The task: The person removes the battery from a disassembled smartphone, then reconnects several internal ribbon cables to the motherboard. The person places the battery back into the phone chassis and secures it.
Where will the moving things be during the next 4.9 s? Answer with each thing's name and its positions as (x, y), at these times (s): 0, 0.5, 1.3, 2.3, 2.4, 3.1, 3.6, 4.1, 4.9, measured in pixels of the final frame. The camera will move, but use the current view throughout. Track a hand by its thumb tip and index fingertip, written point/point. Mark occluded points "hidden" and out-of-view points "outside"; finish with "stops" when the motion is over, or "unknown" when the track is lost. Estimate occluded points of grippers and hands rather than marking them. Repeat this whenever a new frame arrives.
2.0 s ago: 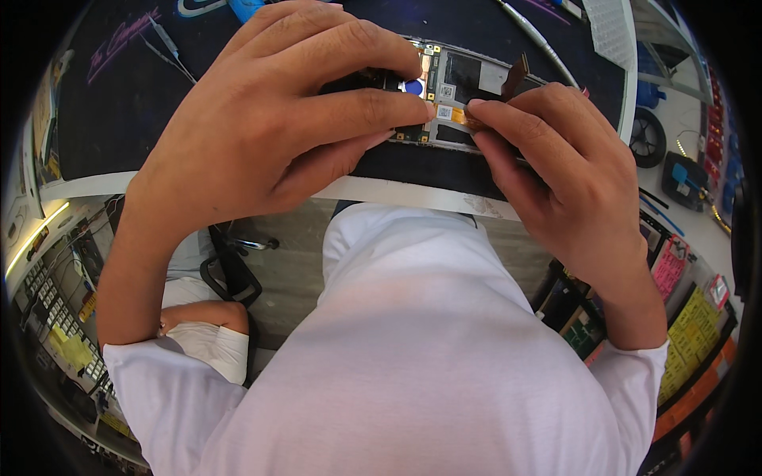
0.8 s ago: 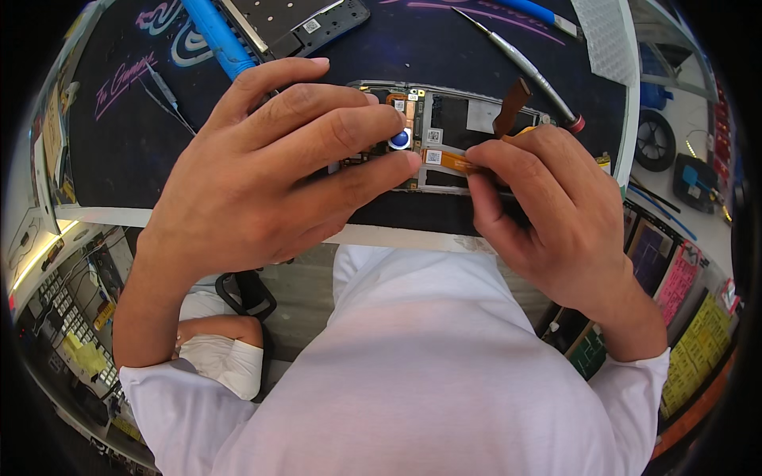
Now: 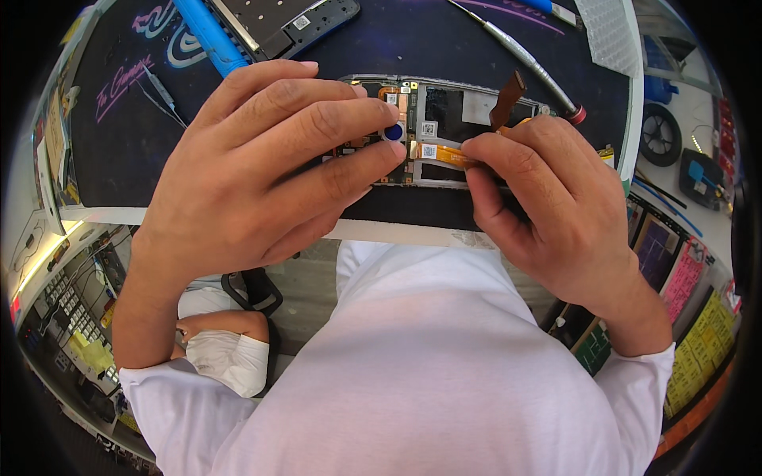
short orange ribbon cable with QR label: (450, 155) (451, 154) (448, 153) (463, 164) (461, 164) (447, 152) (450, 153) (449, 151) (461, 153)
long forked orange ribbon cable: (507, 102) (505, 100) (506, 99) (524, 111) (523, 110) (502, 93) (503, 94) (481, 130) (481, 130)
left hand: (328, 182)/(391, 156) (330, 169)/(395, 148) (335, 169)/(399, 143) (351, 184)/(419, 158) (355, 183)/(422, 160) (342, 182)/(395, 151) (351, 177)/(407, 146) (348, 180)/(398, 147) (366, 178)/(412, 152)
right hand: (487, 172)/(476, 146) (490, 171)/(477, 145) (489, 166)/(473, 143) (496, 174)/(492, 156) (497, 175)/(493, 157) (481, 163)/(479, 141) (479, 164)/(480, 144) (485, 174)/(472, 149) (536, 183)/(514, 149)

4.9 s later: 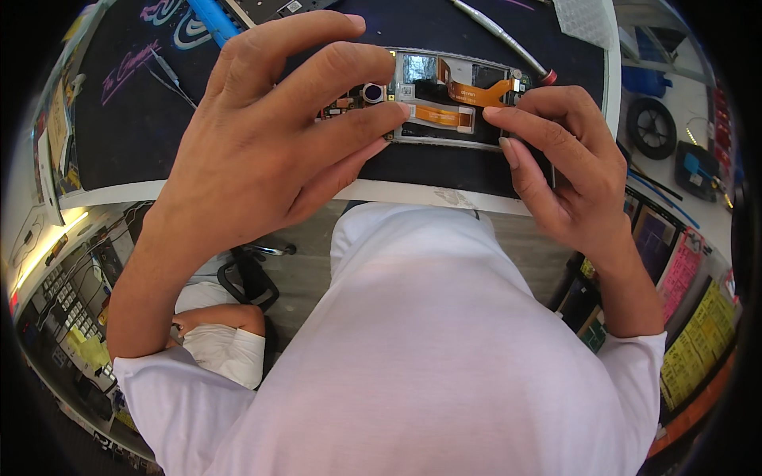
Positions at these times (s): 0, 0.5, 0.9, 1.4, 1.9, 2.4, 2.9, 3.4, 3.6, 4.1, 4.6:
short orange ribbon cable with QR label: (438, 115) (442, 118) (438, 116) (428, 115) (427, 114) (426, 114) (425, 113) (422, 114) (422, 112) (442, 118) (444, 119)
left hand: (351, 142)/(392, 116) (363, 153)/(412, 116) (358, 150)/(411, 113) (340, 138)/(385, 108) (338, 132)/(382, 108) (326, 130)/(379, 100) (325, 132)/(371, 110) (331, 133)/(375, 109) (341, 140)/(385, 114) (373, 162)/(419, 123) (391, 185)/(437, 124)
right hand: (515, 146)/(489, 111) (512, 147)/(485, 119) (496, 151)/(461, 118) (486, 155)/(448, 116) (476, 150)/(436, 114) (476, 149)/(440, 114) (472, 151)/(434, 117) (462, 150)/(422, 116) (481, 149)/(440, 113) (522, 142)/(495, 113) (524, 146)/(502, 118)

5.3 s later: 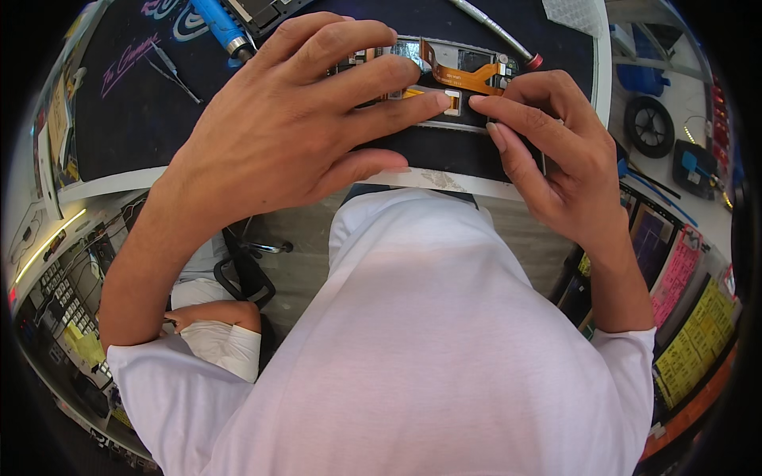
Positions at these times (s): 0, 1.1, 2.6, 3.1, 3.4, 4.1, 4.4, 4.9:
silver phone battery with yellow edge: hidden hidden (556, 137) (578, 132) (596, 111) outside (387, 17) (413, 60)
left hand: (383, 170)/(426, 109) (385, 160)/(438, 111) (334, 99)/(344, 29) (363, 80)/(372, 33) (416, 91)/(426, 53) (369, 131)/(370, 79) (372, 127)/(351, 94) (366, 137)/(350, 101)
right hand: (506, 133)/(479, 100) (496, 135)/(465, 100) (537, 176)/(594, 119) (586, 155)/(606, 121) (635, 149)/(615, 115) outside (402, 1)/outside (415, 34)/(404, 31)

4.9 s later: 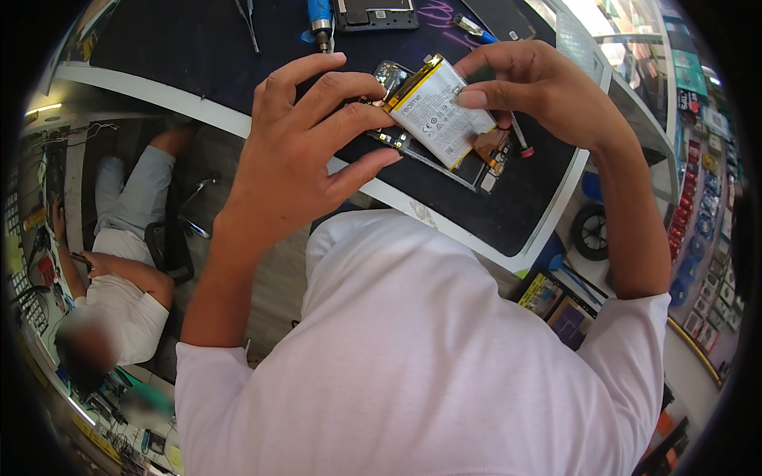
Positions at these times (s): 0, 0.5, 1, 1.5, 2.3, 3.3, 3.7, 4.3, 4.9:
silver phone battery with yellow edge: (441, 113) (452, 123) (453, 128) (459, 134) (460, 139) (459, 142) (457, 143) stops
long forked orange ribbon cable: (487, 143) (503, 153) (502, 149) (526, 162) (533, 172) (530, 172) (528, 169) (497, 146) (494, 147)
left hand: (372, 156)/(380, 121) (377, 154)/(402, 99) (375, 156)/(406, 99) (370, 155)/(404, 97) (370, 153)/(403, 96) (368, 153)/(397, 98) (383, 147)/(396, 94) (366, 156)/(391, 107) (372, 161)/(393, 144)
right hand: (458, 96)/(445, 88) (466, 106)/(454, 100) (465, 106)/(458, 107) (468, 113)/(464, 112) (474, 118)/(469, 115) (451, 120)/(457, 115) (467, 126)/(476, 119) (463, 124)/(471, 119) (453, 133)/(481, 122)

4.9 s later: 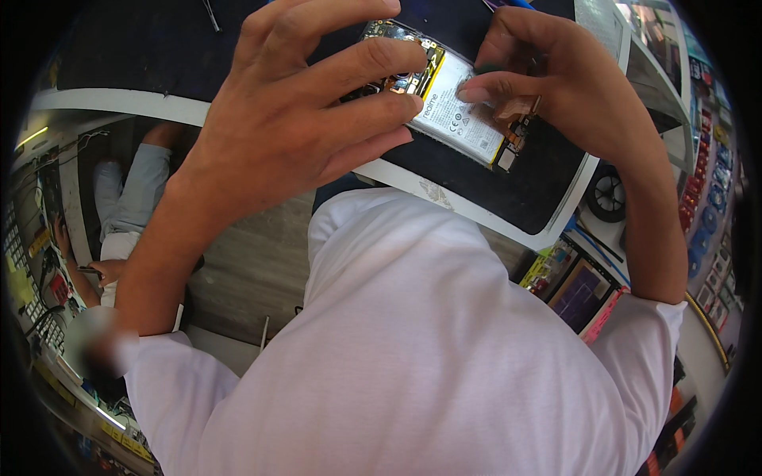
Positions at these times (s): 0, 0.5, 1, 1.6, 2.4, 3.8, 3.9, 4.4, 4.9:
silver phone battery with yellow edge: (464, 108) (471, 109) (470, 115) (475, 131) (468, 113) stops
long forked orange ribbon cable: (513, 112) (513, 112) (513, 112) (513, 112) (525, 118) (527, 138) (527, 132) (511, 128) (515, 128)
left hand: (371, 134)/(393, 113) (381, 132)/(409, 108) (392, 134)/(416, 115) (402, 148)/(426, 127) (398, 141)/(422, 120) (419, 139)/(423, 120) (416, 136)/(425, 119) (406, 137)/(425, 127) (403, 139)/(424, 127)
right hand: (465, 97)/(497, 83) (459, 96)/(482, 65) (489, 93)/(447, 61) (504, 108)/(447, 67) (501, 113)/(448, 56) (502, 113)/(457, 66) (494, 108)/(451, 60) (488, 110)/(450, 63) (505, 110)/(453, 63)

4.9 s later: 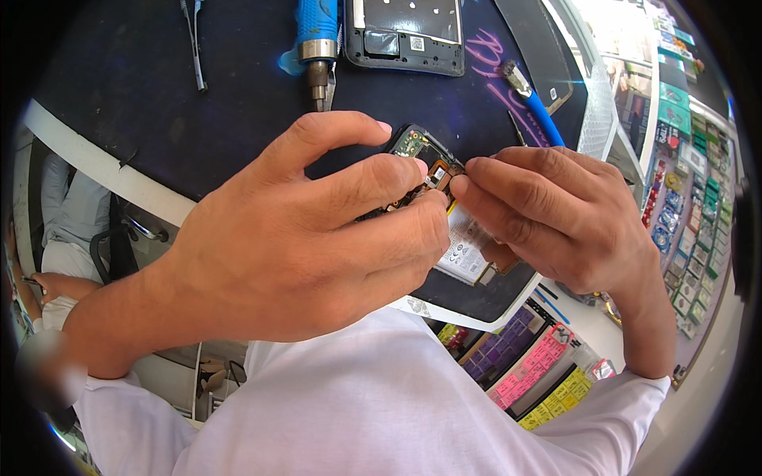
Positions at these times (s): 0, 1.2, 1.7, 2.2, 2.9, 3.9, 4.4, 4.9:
long forked orange ribbon cable: (500, 253) (501, 275) (506, 267) (513, 259) (505, 254) (488, 238) stops
left hand: (390, 252)/(415, 245) (392, 251)/(424, 245) (390, 253)/(420, 245) (388, 257)/(418, 248) (388, 255)/(418, 245) (368, 231)/(407, 233) (383, 228)/(398, 222) (365, 222)/(394, 220)
right hand: (492, 229)/(462, 185) (487, 221)/(463, 184) (490, 221)/(455, 186) (488, 228)/(455, 187) (494, 228)/(461, 183) (440, 292)/(446, 269) (443, 277)/(451, 263) (471, 280)/(487, 270)

